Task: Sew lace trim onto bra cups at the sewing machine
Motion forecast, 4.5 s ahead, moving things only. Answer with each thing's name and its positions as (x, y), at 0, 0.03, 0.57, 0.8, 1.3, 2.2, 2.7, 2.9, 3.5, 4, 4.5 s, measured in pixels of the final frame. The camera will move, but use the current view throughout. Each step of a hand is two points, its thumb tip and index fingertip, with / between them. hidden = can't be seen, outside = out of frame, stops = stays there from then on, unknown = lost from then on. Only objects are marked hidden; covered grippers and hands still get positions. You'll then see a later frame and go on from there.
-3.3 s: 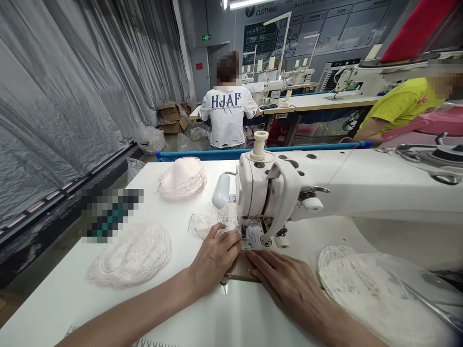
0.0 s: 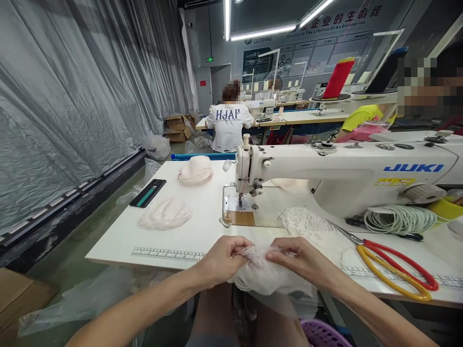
white lace and mesh bra cup piece: (266, 273) (267, 272) (279, 287) (281, 299) (272, 307) (246, 231) (242, 228) (243, 224) (245, 209) stops
left hand: (253, 259)/(261, 254) (251, 260)/(261, 254) (245, 281)/(258, 277) (255, 295)/(268, 278) (274, 312)/(269, 292) (235, 212)/(241, 215) (238, 213)/(241, 219) (238, 209)/(241, 214) (244, 218)/(241, 216) (240, 207)/(239, 211) (239, 211)/(240, 218)
right hand: (265, 250)/(278, 265) (265, 251)/(280, 266) (276, 259)/(292, 266) (277, 263)/(281, 268) (273, 277)/(281, 284) (251, 211)/(255, 217) (250, 216)/(245, 218) (253, 212)/(248, 212) (244, 230)/(245, 216) (248, 214)/(249, 214) (254, 211)/(250, 216)

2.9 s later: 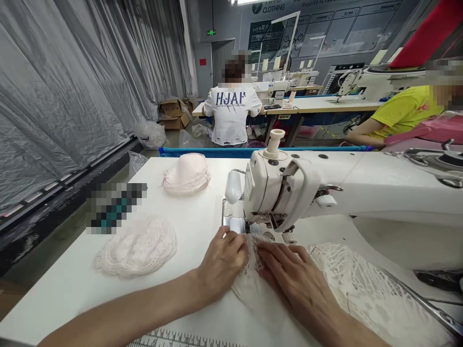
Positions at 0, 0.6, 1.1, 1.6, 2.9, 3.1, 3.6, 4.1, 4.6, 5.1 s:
white lace and mesh bra cup piece: (252, 278) (255, 249) (254, 244) (257, 246) (255, 247) (255, 247) (253, 243) (244, 227) (243, 226) (244, 223)
left hand: (243, 246)/(247, 254) (253, 267)/(247, 259) (247, 248)/(246, 254) (244, 250)/(245, 260) (245, 262)/(252, 270) (244, 264)/(250, 272) (250, 268)/(255, 267) (246, 245)/(251, 240) (245, 248)/(251, 246) (247, 248)/(250, 249)
right hand: (268, 260)/(258, 253) (255, 298)/(254, 261) (261, 266)/(260, 259) (271, 259)/(262, 263) (271, 275)/(259, 278) (268, 280)/(259, 282) (266, 284)/(260, 284) (257, 262)/(254, 237) (258, 274)/(253, 245) (260, 271)/(256, 248)

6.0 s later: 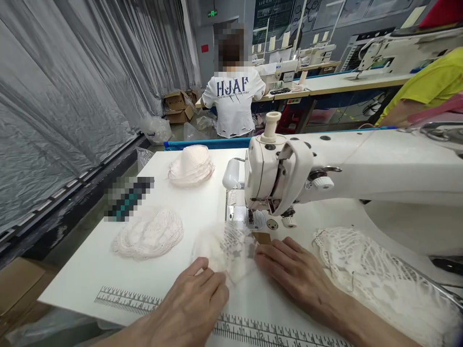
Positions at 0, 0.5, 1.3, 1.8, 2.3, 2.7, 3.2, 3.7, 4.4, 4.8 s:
white lace and mesh bra cup piece: (226, 251) (221, 274) (226, 265) (224, 264) (224, 264) (224, 265) (224, 265) (226, 255) (222, 211) (225, 210)
left hand: (215, 302)/(224, 299) (257, 258)/(278, 247) (236, 229)/(245, 217) (233, 227)/(244, 218) (231, 227)/(244, 220) (233, 227)/(243, 220) (233, 228)/(243, 219) (235, 234)/(243, 243) (240, 217)/(243, 225) (243, 237)/(254, 239)
right hand: (266, 260)/(256, 259) (277, 275)/(262, 274) (273, 262)/(266, 268) (271, 261)/(263, 265) (272, 261)/(262, 265) (272, 259)/(262, 263) (272, 262)/(263, 266) (271, 261)/(259, 265) (262, 250)/(253, 240) (263, 254)/(252, 243)

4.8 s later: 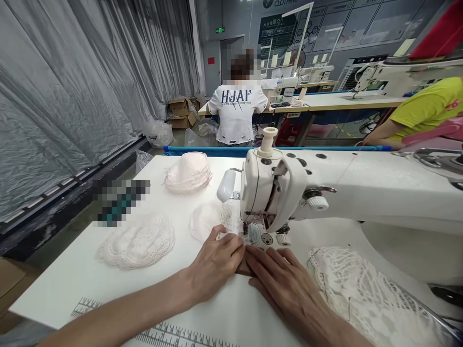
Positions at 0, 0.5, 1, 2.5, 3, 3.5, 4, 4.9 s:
white lace and mesh bra cup piece: (218, 221) (218, 218) (216, 214) outside outside outside outside outside
left hand: (236, 251)/(247, 253) (234, 247)/(246, 248) (230, 245)/(241, 236) unknown

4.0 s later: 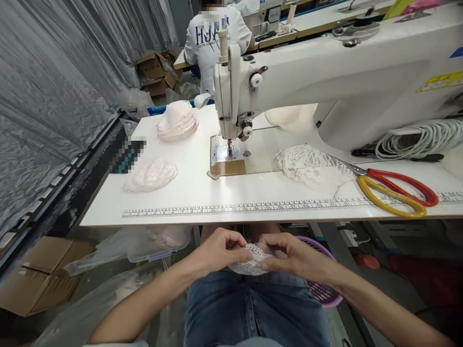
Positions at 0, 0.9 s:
left hand: (256, 256)/(249, 257) (246, 265)/(238, 257)

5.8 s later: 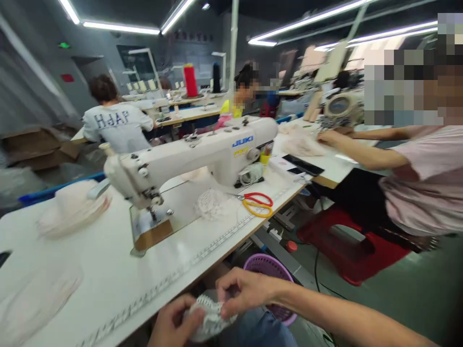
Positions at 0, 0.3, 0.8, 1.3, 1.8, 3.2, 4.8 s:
white lace and mesh bra cup piece: (210, 316) (210, 312) (208, 335) (194, 345) outside (179, 239) (160, 225)
left hand: (209, 302)/(205, 315) (211, 305)/(209, 308) (216, 343)/(213, 333) outside outside (163, 242)/(164, 244) (145, 236)/(161, 229)
right hand: (225, 324)/(228, 310) (223, 313)/(232, 315) (217, 339)/(223, 336) (208, 346)/(211, 344) outside (163, 225)/(163, 230) (164, 222)/(161, 218)

